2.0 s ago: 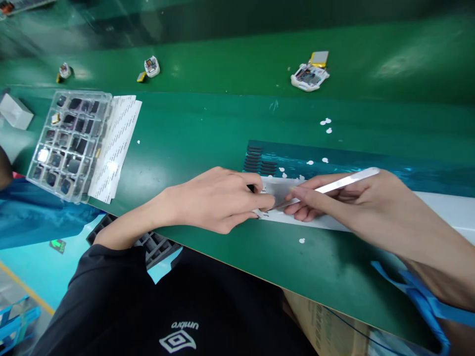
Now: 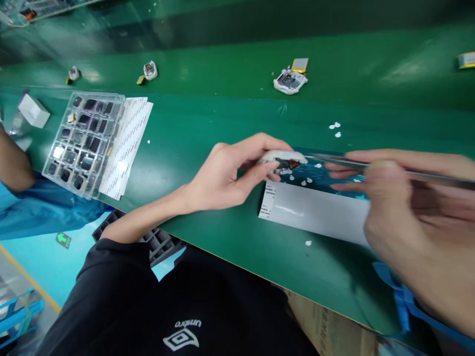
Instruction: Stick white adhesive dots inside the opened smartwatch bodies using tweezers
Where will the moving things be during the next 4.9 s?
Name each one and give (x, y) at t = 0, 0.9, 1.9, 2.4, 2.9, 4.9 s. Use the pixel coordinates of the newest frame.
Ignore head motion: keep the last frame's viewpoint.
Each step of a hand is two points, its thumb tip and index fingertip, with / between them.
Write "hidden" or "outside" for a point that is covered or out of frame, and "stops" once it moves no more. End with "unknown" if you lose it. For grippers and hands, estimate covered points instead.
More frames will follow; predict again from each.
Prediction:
metal tweezers: (390, 170) (332, 195) (367, 232) (333, 234) hidden (343, 230)
opened white smartwatch body with battery: (284, 161) (280, 176) (266, 128) (259, 148) (262, 156) (193, 75)
left hand: (281, 164)/(293, 157) (271, 173)/(277, 177) (267, 130)/(262, 144) (273, 149)/(251, 157) (279, 156)/(254, 165) (209, 76)/(203, 70)
right hand: (363, 168)/(340, 153) (300, 177)/(287, 177) (333, 228)/(326, 191) (314, 220)/(297, 199) unknown

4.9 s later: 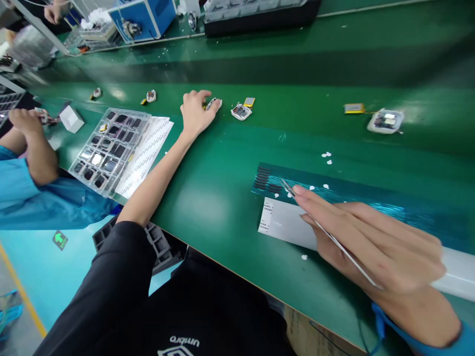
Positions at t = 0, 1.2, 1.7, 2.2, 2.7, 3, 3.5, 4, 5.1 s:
metal tweezers: (328, 234) (334, 235) (321, 241) (331, 237) (341, 233) (337, 229) (328, 232) (310, 239) (369, 212)
opened white smartwatch body with battery: (240, 112) (288, 196) (289, 197) (288, 198) (285, 205) (285, 204) (285, 200) (279, 207) (261, 215)
left hand: (225, 106)/(221, 101) (313, 193)/(300, 196) (296, 194)/(297, 198) (294, 195)/(296, 197) (292, 200)/(298, 207) (292, 196)/(297, 205) (289, 195)/(290, 193) (293, 212)/(281, 206) (268, 216)/(258, 222)
right hand: (307, 209)/(304, 196) (311, 205)/(304, 180) (294, 210)/(302, 182) unknown

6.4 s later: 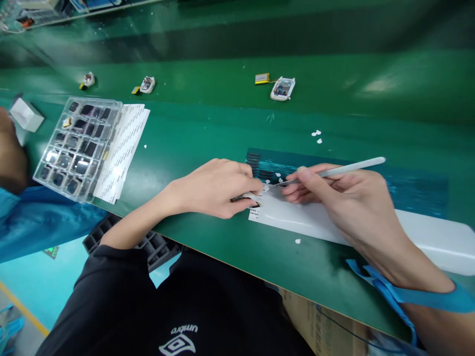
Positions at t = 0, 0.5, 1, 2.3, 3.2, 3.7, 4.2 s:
metal tweezers: (327, 173) (370, 182) (362, 182) hidden (329, 177) (331, 199) (359, 219)
opened white smartwatch body with battery: (249, 198) (273, 192) (281, 192) (265, 165) (270, 178) (271, 187) (250, 124)
left hand: (252, 198)/(248, 203) (283, 199)/(304, 189) (286, 211)/(305, 186) (262, 161)/(271, 163) (265, 179)/(268, 180) (253, 178)/(266, 185) (246, 132)/(254, 134)
right hand: (292, 169)/(288, 184) (337, 171)/(311, 192) (325, 170)/(305, 201) unknown

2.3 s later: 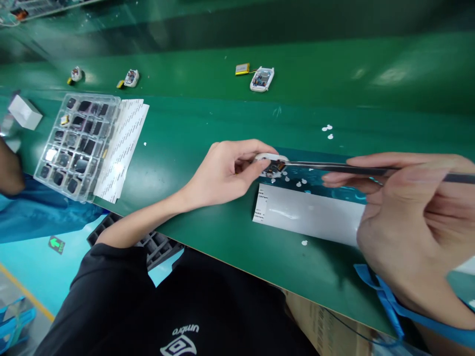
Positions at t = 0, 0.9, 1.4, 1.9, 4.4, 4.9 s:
metal tweezers: hidden (341, 177) (344, 201) (378, 225) (375, 244) (344, 232)
opened white smartwatch body with battery: (272, 166) (276, 180) (277, 188) (256, 123) (165, 76) (165, 76)
opened white smartwatch body with battery: (261, 79) (261, 79) (261, 79) (261, 79) (221, 93) (280, 186)
left hand: (267, 160)/(277, 161) (270, 178)/(273, 180) (257, 177)/(270, 184) (250, 128)/(259, 130) (231, 103)/(227, 95) (311, 181)/(286, 172)

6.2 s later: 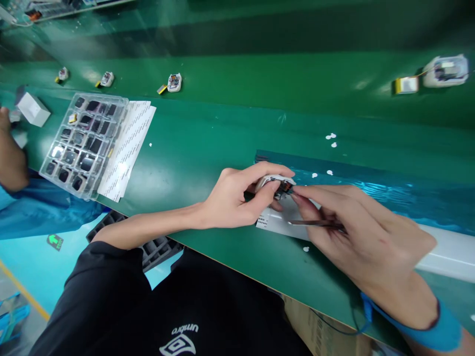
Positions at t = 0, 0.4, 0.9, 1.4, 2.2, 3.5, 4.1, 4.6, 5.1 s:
metal tweezers: (318, 223) (332, 209) (338, 230) (357, 220) hidden (349, 198) (335, 189) (389, 192) (383, 194)
opened white smartwatch body with battery: (276, 187) (276, 195) (280, 204) (277, 198) (277, 201) (259, 209) (255, 205) (283, 199) (295, 200)
left hand: (284, 185)/(293, 181) (290, 195)/(292, 195) (304, 202)/(302, 203) (294, 195)/(300, 187) (290, 203)/(278, 195) (260, 210)/(263, 211) (254, 206)/(257, 210) (285, 209)/(295, 197) (297, 213)/(303, 192)
right hand: (308, 196)/(293, 192) (299, 196)/(303, 197) (328, 209)/(304, 184) (320, 193)/(331, 163) unknown

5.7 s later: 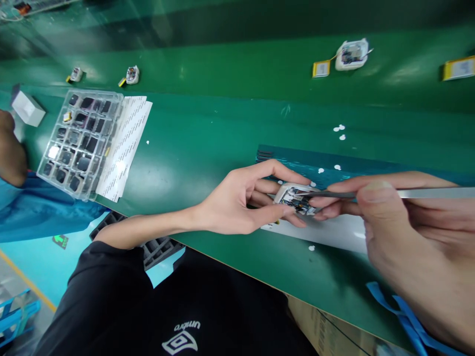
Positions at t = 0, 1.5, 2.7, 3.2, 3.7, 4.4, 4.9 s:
metal tweezers: (393, 195) (354, 189) hidden (321, 238) (319, 241) (334, 239) (342, 239)
opened white smartwatch body with battery: (296, 199) (275, 186) (275, 162) (267, 158) (268, 163) (274, 161) (260, 142)
left hand: (303, 214)/(305, 189) (274, 184)/(274, 182) (282, 161)/(264, 160) (267, 161)/(244, 163) (273, 167)/(246, 169) (301, 171)/(264, 161) (260, 149)/(253, 138)
right hand: (344, 176)/(326, 195) (308, 183)/(297, 180) unknown

